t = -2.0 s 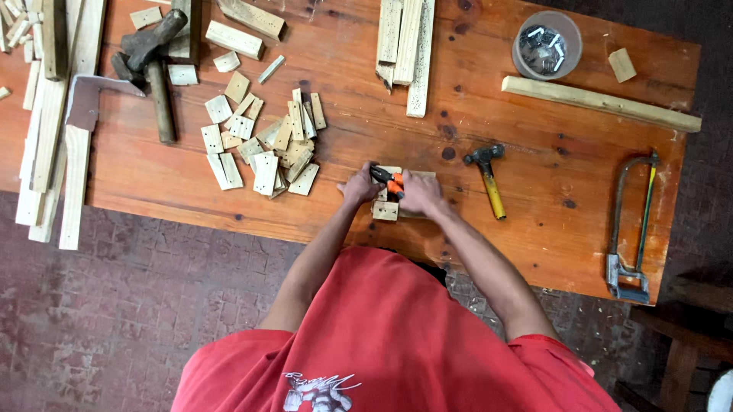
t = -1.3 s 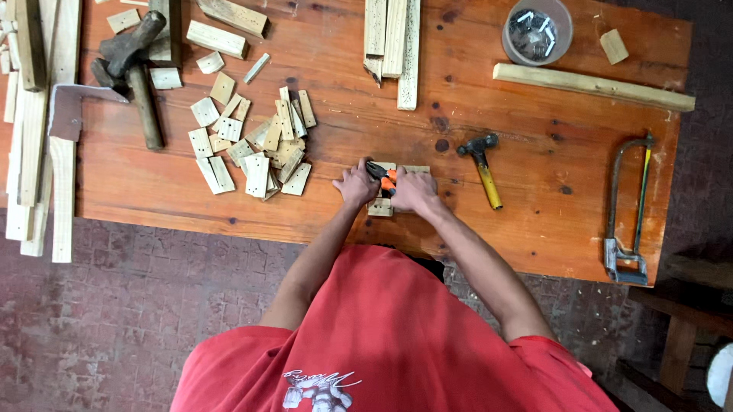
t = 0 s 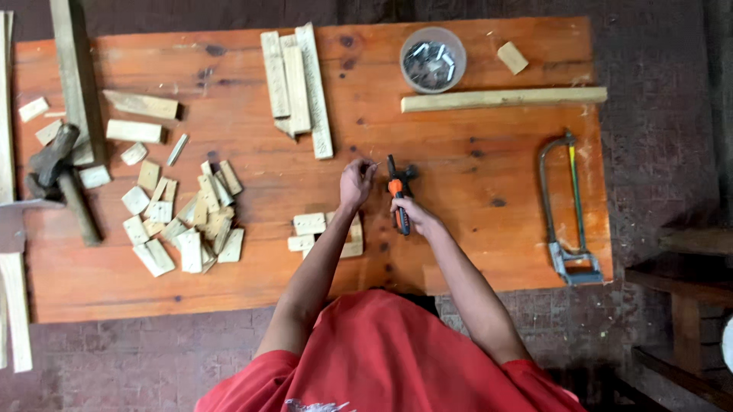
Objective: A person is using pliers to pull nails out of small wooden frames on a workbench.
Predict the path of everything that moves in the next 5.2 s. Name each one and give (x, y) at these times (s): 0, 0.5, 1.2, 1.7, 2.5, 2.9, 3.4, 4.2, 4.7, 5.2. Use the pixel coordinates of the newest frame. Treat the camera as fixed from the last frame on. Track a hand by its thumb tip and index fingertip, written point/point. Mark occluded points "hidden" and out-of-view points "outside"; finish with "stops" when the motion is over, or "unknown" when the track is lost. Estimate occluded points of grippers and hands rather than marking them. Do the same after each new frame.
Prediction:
orange-handled pliers: (396, 190) (432, 156) (428, 168) (372, 210) (303, 225) (257, 236) (294, 250) (335, 248) (324, 237) (319, 232)
small wooden plate with holes: (309, 223) (309, 223) (309, 223) (302, 225) (290, 228) (227, 255) (219, 254) hidden hidden hidden
small wooden plate with holes: (300, 243) (300, 243) (300, 243) (300, 243) (300, 243) (300, 243) (300, 243) (300, 243) (298, 226) (295, 228)
left hand: (375, 166)/(374, 166) (417, 104)/(415, 107) (402, 131)/(403, 133) (319, 204)/(322, 202) (280, 236)/(272, 226) (240, 255)/(230, 250) (237, 251)/(231, 247) (302, 234)/(296, 224) (292, 221)/(294, 223) (289, 221)/(294, 229)
right hand: (390, 211)/(390, 207) (423, 173)/(423, 167) (420, 187)/(419, 182) (364, 230)/(363, 220) (292, 244)/(297, 232) (251, 256)/(253, 245) (290, 273)/(293, 260) (340, 269)/(347, 243) (333, 257)/(335, 233) (334, 247)/(327, 223)

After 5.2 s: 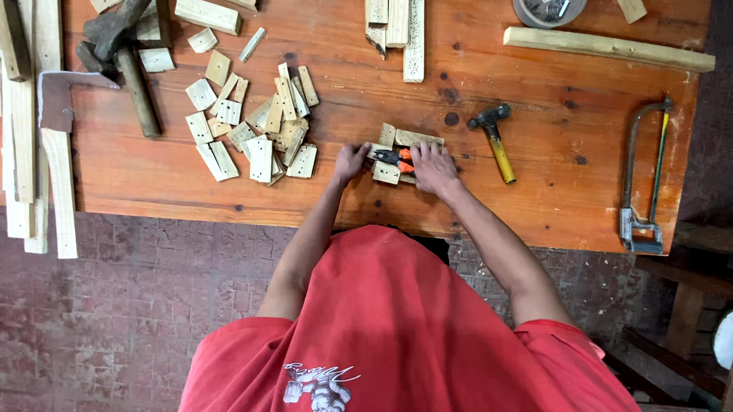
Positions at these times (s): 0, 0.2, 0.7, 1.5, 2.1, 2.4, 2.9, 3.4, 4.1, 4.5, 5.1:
orange-handled pliers: (404, 160) (402, 161) (403, 166) (400, 172) (408, 175) (409, 174) (405, 176) (403, 173) (421, 163) (433, 160) (483, 136)
small wooden plate with holes: (379, 152) (378, 152) (381, 153) (381, 154) (386, 157) (388, 154) (386, 153) (384, 153) (394, 151) stops
left hand: (370, 144)/(372, 154) (365, 148)/(372, 152) (396, 180)/(367, 140) (392, 174)/(367, 144) (390, 174)/(375, 142) (398, 173)/(386, 139) (396, 168)/(385, 138) (391, 171)/(380, 137) (403, 161)/(380, 132) (421, 136)/(421, 136) (470, 96)/(468, 98)
right hand: (418, 178)/(415, 151) (418, 179)/(416, 155) (416, 186)/(419, 161) (409, 189)/(416, 167) (411, 193)/(418, 177) (410, 196)/(416, 181) (401, 200)/(406, 188) (399, 195)/(409, 181) (416, 184)/(420, 172) (425, 176)/(428, 168) (470, 155)/(469, 150)

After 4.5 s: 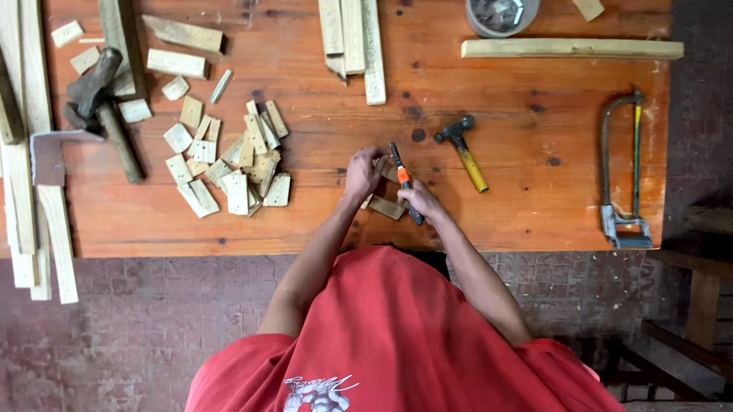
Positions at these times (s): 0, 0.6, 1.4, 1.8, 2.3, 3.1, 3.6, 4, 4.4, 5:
orange-handled pliers: (404, 177) (452, 149) (500, 98) (502, 107) (441, 144) (380, 155) (313, 167) (306, 176) (315, 177) (391, 207)
small wooden plate with holes: (366, 172) (366, 172) (366, 172) (366, 172) (366, 172) (353, 174) (295, 183) (240, 182) (228, 188) (235, 183)
left hand: (388, 157)/(388, 157) (430, 113)/(429, 115) (491, 22)/(487, 26) (468, 48)/(463, 51) (373, 129)/(377, 127) (343, 179)/(337, 172) (297, 195)/(293, 192) (244, 196)/(238, 194) (233, 202)/(222, 199) (337, 193)/(330, 190)
right hand: (398, 194)/(400, 185) (441, 169)/(441, 164) (490, 118)/(492, 109) (491, 130)/(492, 119) (431, 166)/(429, 153) (367, 176)/(372, 163) (308, 191)/(311, 175) (304, 201)/(304, 185) (312, 202)/(313, 187) (384, 227)/(396, 209)

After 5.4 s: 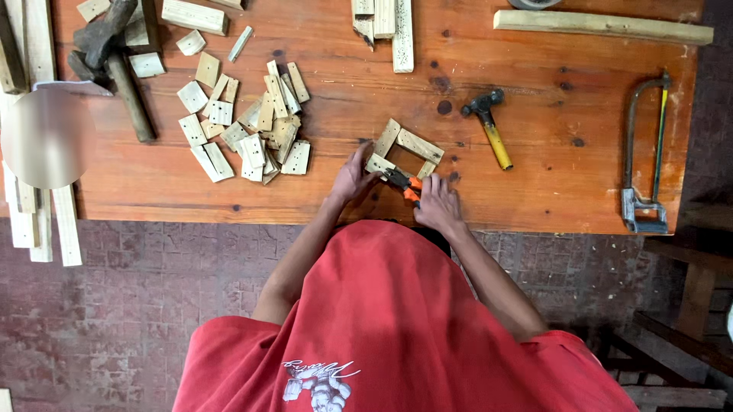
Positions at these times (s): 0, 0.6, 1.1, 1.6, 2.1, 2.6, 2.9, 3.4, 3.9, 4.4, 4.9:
orange-handled pliers: (412, 189) (410, 184) (401, 183) (404, 178) (398, 182) (409, 175) (421, 165) (461, 145) (518, 91) (529, 69) (523, 84)
left hand: (382, 173)/(374, 141) (383, 173)/(375, 148) (384, 175)/(375, 146) (384, 174)/(371, 149) (385, 172)/(372, 148) (385, 173)/(370, 150) (389, 156)/(368, 135) (449, 113)/(443, 117) (493, 65)/(490, 71) (520, 6)/(515, 13) (500, 37)/(497, 37)
right hand: (416, 212)/(424, 183) (413, 207)/(424, 180) (405, 204)/(414, 183) (409, 200)/(415, 181) (402, 201)/(411, 182) (405, 195)/(410, 184) (416, 188)/(414, 179) (453, 162)/(449, 157) (506, 105)/(502, 104) (523, 81)/(516, 81) (517, 98)/(510, 95)

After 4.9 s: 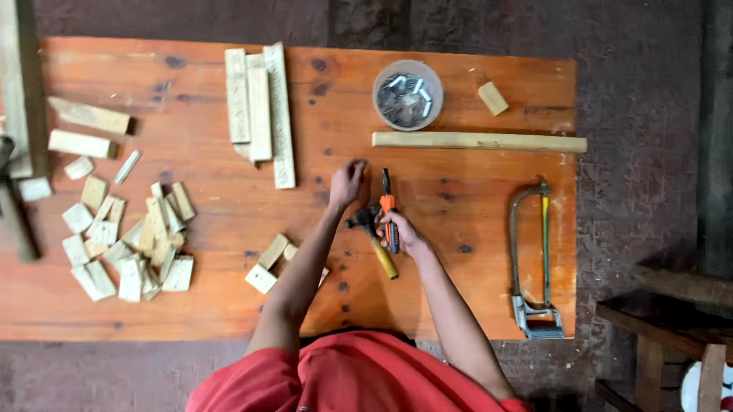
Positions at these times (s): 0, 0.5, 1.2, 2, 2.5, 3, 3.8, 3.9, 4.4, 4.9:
orange-handled pliers: (388, 205) (312, 261) (267, 288) (265, 286) (260, 289) (255, 293) (264, 288) (271, 281) (270, 282) (281, 285)
left hand: (364, 162)/(366, 158) (263, 258)/(266, 250) (255, 303)/(237, 271) (254, 295)/(240, 269) (255, 293)/(241, 270) (256, 293)/(242, 270) (255, 293)/(241, 270) (255, 293)/(241, 269) (252, 284)/(237, 262) (254, 257)/(259, 257)
right hand: (380, 220)/(379, 213) (308, 281)/(310, 271) (275, 308)/(279, 278) (273, 307)/(278, 276) (266, 308)/(273, 284) (261, 313)/(266, 289) (267, 313)/(275, 291) (271, 308)/(279, 290) (271, 304)/(271, 290) (276, 309)/(275, 294)

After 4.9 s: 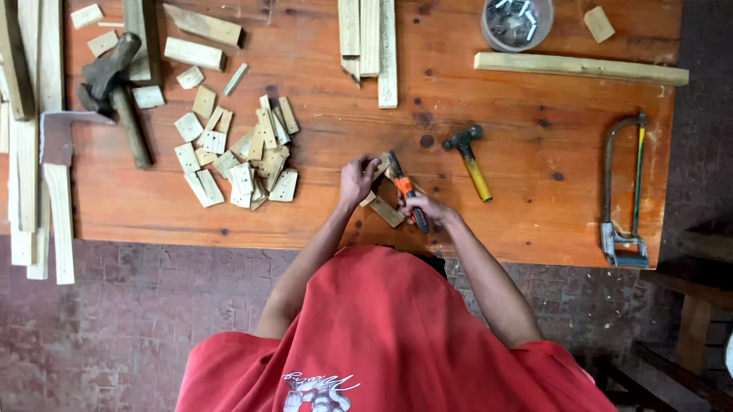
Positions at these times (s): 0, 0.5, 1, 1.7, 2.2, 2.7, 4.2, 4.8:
orange-handled pliers: (404, 187) (450, 164) (497, 134) (508, 119) (455, 175) (448, 184) stops
small wooden plate with holes: (365, 198) (365, 198) (365, 198) (365, 198) (365, 198) (365, 198) (270, 162) (269, 161)
left hand: (378, 160)/(381, 162) (419, 127)/(423, 139) (489, 61)/(483, 65) (488, 44)/(487, 50) (435, 147)/(436, 150) (413, 183)/(417, 184) (279, 173)/(247, 151) (310, 178)/(295, 158)
right hand: (403, 207)/(395, 197) (443, 184)/(440, 175) (488, 146)/(486, 137) (500, 131)/(498, 121) (455, 187)/(458, 175) (444, 201)/(460, 177) (360, 206)/(368, 187) (358, 213)/(368, 187)

